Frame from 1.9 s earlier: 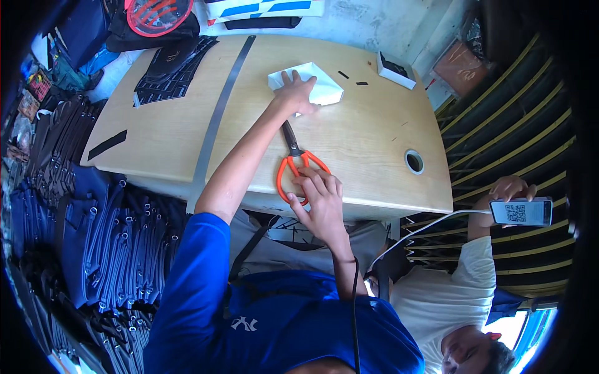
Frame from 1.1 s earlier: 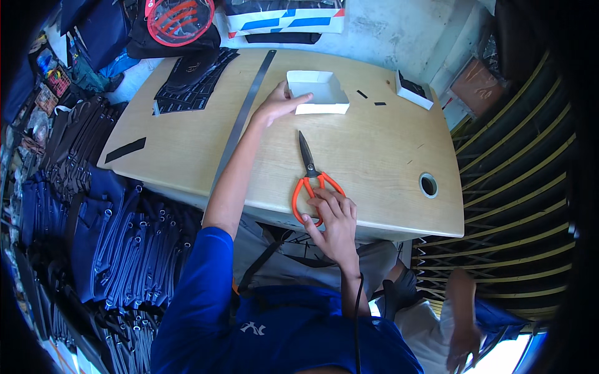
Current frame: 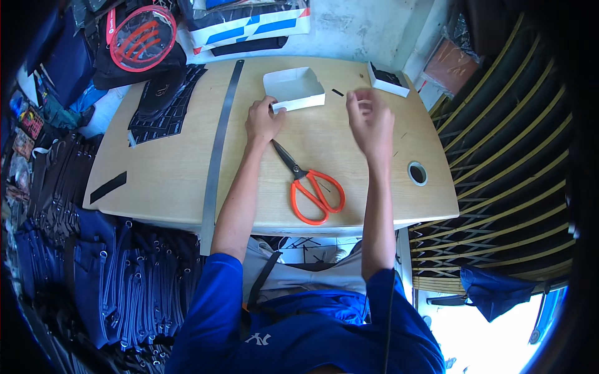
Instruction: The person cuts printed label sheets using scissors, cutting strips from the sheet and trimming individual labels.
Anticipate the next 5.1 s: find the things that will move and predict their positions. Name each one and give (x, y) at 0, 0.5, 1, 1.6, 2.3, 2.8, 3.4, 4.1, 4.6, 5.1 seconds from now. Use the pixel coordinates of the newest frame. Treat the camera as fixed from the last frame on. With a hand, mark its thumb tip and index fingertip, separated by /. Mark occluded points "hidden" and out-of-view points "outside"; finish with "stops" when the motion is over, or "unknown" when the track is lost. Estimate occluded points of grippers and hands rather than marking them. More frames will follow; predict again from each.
empty white cardboard box: (294, 90) (301, 90) (305, 88) (300, 78) stops
white box of black labels: (388, 80) (390, 82) (390, 83) (360, 116) (309, 116) stops
orange-handled scissors: (301, 176) (301, 176) (301, 176) (301, 176) (301, 176) (298, 169) (295, 165) (296, 167) (310, 179) (336, 183)
black EPSON label sheet: (166, 111) (166, 111) (166, 111) (166, 111) (166, 111) (166, 111) (167, 111) (171, 80) (214, 118) (230, 175)
left hand: (282, 111)/(275, 103) (285, 111)/(275, 92) (288, 109)/(282, 98) (289, 114)/(283, 91) (270, 103)/(267, 86) (224, 88)/(212, 76) (176, 119)/(163, 110) (148, 81)/(146, 78) (217, 181)/(215, 168) (215, 237)/(222, 229)
right hand: (348, 98)/(354, 99) (362, 91)/(378, 76) (381, 92)/(385, 87) (347, 139)/(351, 133) (294, 147)/(294, 137) (295, 169)/(300, 151) (289, 181)/(296, 157) (287, 181)/(294, 156) (302, 190)/(314, 171) (346, 201)/(357, 181)

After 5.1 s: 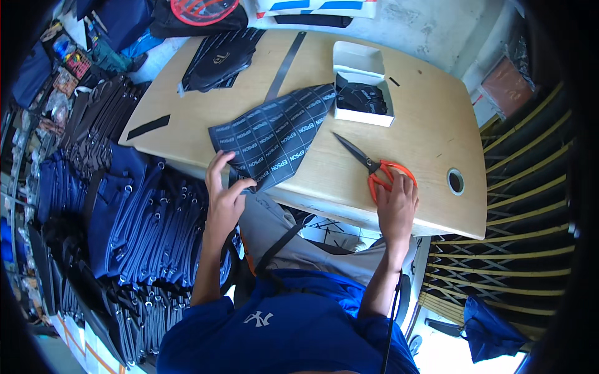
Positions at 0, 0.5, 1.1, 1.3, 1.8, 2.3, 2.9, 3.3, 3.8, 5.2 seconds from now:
orange-handled scissors: (374, 167) (380, 175) (401, 173) (409, 178) (396, 187) (386, 190) (355, 213) (345, 238) (344, 271) (329, 256)
black EPSON label sheet: (272, 134) (259, 133) (257, 135) (252, 128) (252, 120) (256, 132) (263, 154) (264, 155) (274, 161) (281, 173)
left hand: (243, 190)/(252, 184) (207, 192)/(209, 174) (314, 185)/(301, 155) (312, 163)/(295, 131) (317, 123)/(302, 101) (304, 151)/(299, 135) (307, 222)/(303, 219) (290, 188)/(298, 199) (309, 203)/(312, 207) (315, 217)/(319, 214)
right hand: (380, 187)/(395, 170) (381, 195)/(396, 188) (378, 191)/(402, 182) (377, 198)/(404, 188) (368, 214)/(387, 189) (361, 220)/(376, 196) (354, 231)/(338, 221) (336, 256)/(344, 249) (334, 295)/(337, 279) (327, 279)/(315, 271)

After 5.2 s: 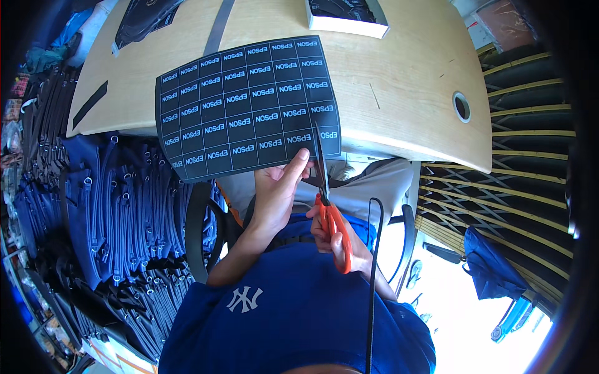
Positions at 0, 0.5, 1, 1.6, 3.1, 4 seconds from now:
black EPSON label sheet: (247, 108) (252, 109) (251, 109) (250, 109) (249, 112) (263, 116)
right hand: (330, 233)/(311, 220) (334, 230)/(312, 219) (331, 223)/(315, 220) (327, 214)/(321, 225) (327, 231)/(323, 230) (343, 223)/(323, 223)

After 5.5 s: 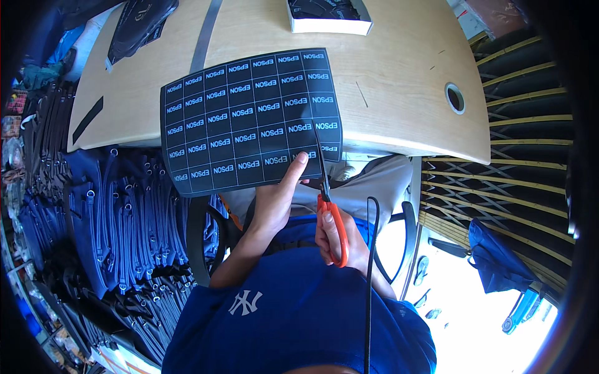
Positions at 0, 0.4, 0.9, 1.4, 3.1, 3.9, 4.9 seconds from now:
orange-handled scissors: (325, 194) (326, 194) (326, 197) (329, 189) (330, 182) (335, 171) (333, 166)
black EPSON label sheet: (250, 122) (251, 121) (251, 119) (259, 127) (259, 127) (264, 128) (264, 127)
left hand: (302, 158)/(297, 148) (296, 153)/(293, 144) (296, 154)/(289, 142) (303, 164)/(300, 155) (304, 161)/(302, 154) (310, 168)/(309, 161) (308, 164)/(306, 156)
right hand: (326, 212)/(319, 225) (329, 219)/(320, 227) (335, 227)/(317, 228) (338, 215)/(315, 218) (336, 203)/(321, 216) (334, 180)/(322, 204) (336, 177)/(328, 213)

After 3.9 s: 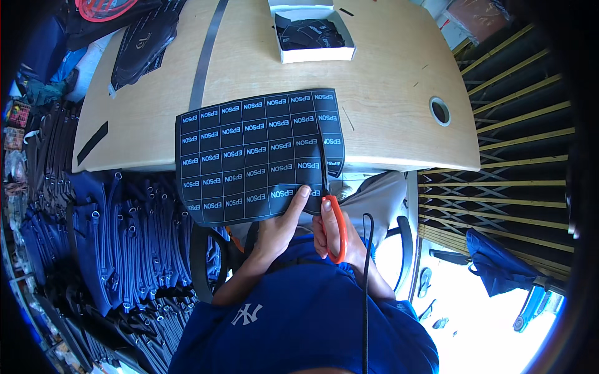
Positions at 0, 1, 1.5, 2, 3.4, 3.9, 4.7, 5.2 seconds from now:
orange-handled scissors: (327, 192) (324, 187) (330, 179) (330, 173) (334, 157) (325, 150) (265, 90) (260, 85)
black EPSON label sheet: (258, 155) (259, 154) (264, 157) (264, 158) (263, 157) (254, 161) (189, 126) (171, 113)
black EPSON label strip: hidden hidden hidden hidden hidden hidden (240, 80) (228, 74)
left hand: (302, 191)/(302, 184) (300, 187)/(299, 179) (304, 194)/(303, 186) (307, 192)/(305, 184) (305, 193)/(301, 186) (302, 191)/(298, 183) (212, 131)/(210, 126) (195, 124)/(191, 113)
right hand: (325, 201)/(316, 223) (327, 197)/(322, 231) (333, 191)/(319, 215) (329, 180)/(317, 209) (338, 163)/(326, 202) (325, 156)/(304, 180) (262, 92)/(274, 127) (257, 89)/(278, 121)

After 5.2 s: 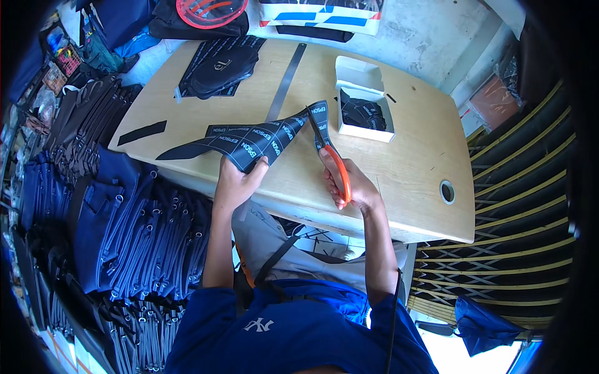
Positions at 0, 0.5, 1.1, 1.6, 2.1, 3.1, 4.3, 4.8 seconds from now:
orange-handled scissors: (324, 147) (328, 141) (339, 130) (316, 120) (339, 152) (335, 158) stops
black EPSON label sheet: (246, 143) (255, 144) (254, 149) (252, 149) (257, 148) (265, 147) stops
black EPSON label strip: (322, 136) (327, 128) (328, 131) (350, 131) (368, 151) stops
dark leather pieces with gold logo: (222, 67) (222, 67) (222, 67) (222, 67) (222, 67) (221, 68) (162, 86) (161, 87)
left hand: (265, 160)/(262, 150) (276, 160)/(272, 157) (304, 198)/(308, 198) (300, 169)/(288, 144) unknown
right hand: (323, 150)/(328, 179) (327, 142)/(328, 171) (338, 130)/(330, 156) (300, 142)/(330, 132) (324, 174)/(356, 158) (323, 179)/(357, 154) stops

